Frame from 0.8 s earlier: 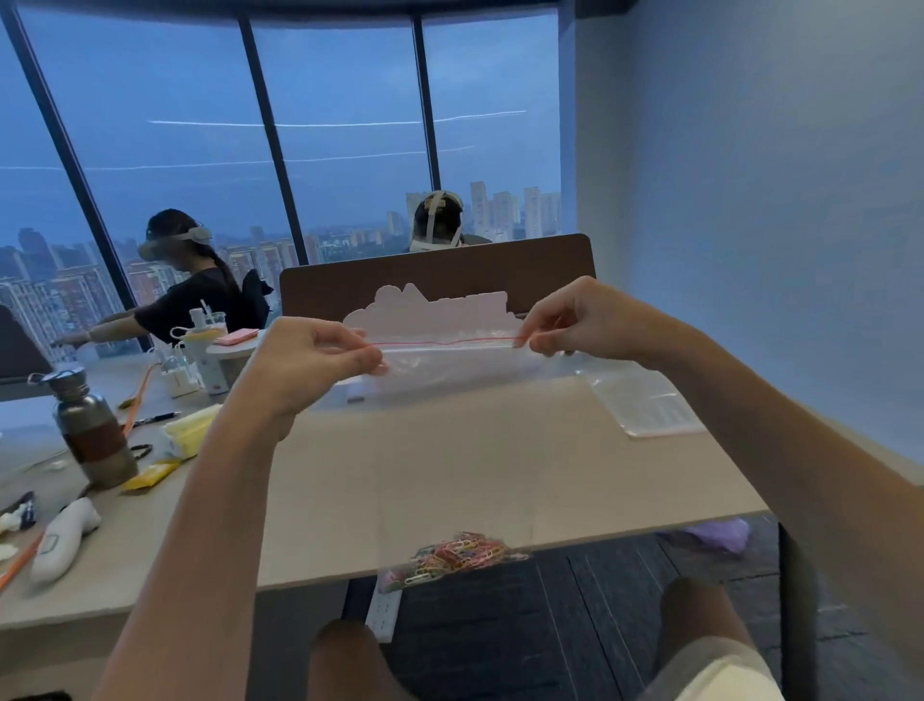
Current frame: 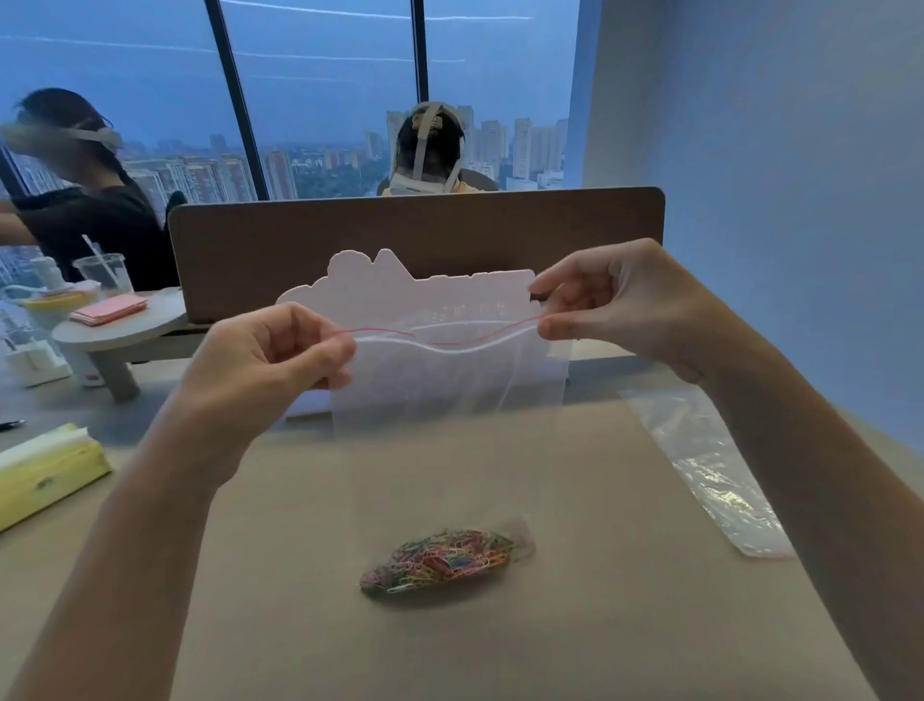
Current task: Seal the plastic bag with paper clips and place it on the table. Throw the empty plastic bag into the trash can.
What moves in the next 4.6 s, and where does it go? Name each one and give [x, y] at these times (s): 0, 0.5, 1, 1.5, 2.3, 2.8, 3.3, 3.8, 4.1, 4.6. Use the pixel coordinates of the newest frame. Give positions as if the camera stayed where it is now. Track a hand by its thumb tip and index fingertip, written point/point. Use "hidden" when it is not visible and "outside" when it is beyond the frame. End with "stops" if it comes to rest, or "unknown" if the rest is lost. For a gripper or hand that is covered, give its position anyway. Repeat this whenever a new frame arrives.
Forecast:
clear zip bag with colorful paper clips: [448, 451] [450, 439] [455, 443] [461, 443] [465, 445] [462, 442] [453, 429] [428, 398] [433, 411] [358, 422]
left hand: [345, 346]/[343, 350] [379, 358]/[374, 361] [419, 368]/[416, 369] [437, 367]/[431, 368] [457, 347]/[454, 344] [453, 347]/[453, 339] [395, 348]/[387, 315] [358, 312]/[345, 283] [412, 309]/[401, 251] [681, 441]/[668, 434]
right hand: [537, 331]/[530, 291] [555, 324]/[539, 323] [545, 351]/[549, 344] [528, 350]/[533, 351] [486, 348]/[485, 347] [482, 344]/[487, 351] [541, 327]/[543, 328] [527, 298]/[521, 289] [550, 296]/[545, 267] [709, 396]/[708, 394]

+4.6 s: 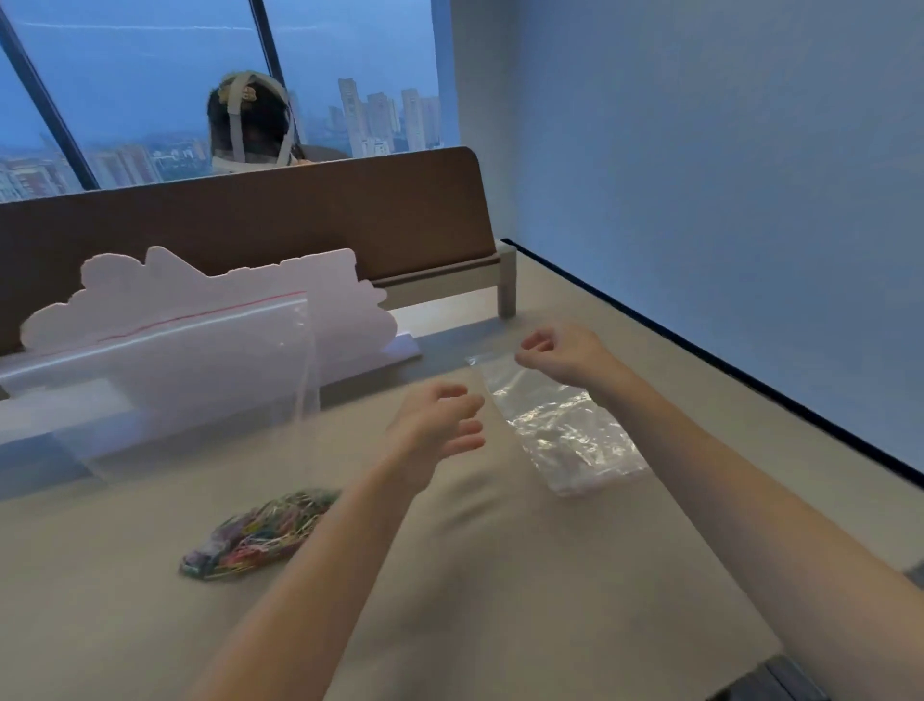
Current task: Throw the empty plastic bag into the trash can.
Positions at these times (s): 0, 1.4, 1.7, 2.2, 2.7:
empty clear zip bag: [560, 423] [727, 504] [894, 573] outside outside
left hand: [484, 403]/[477, 398] [628, 440]/[602, 430] [743, 468]/[760, 470] outside outside
right hand: [517, 352]/[523, 348] [809, 442]/[796, 400] outside outside outside

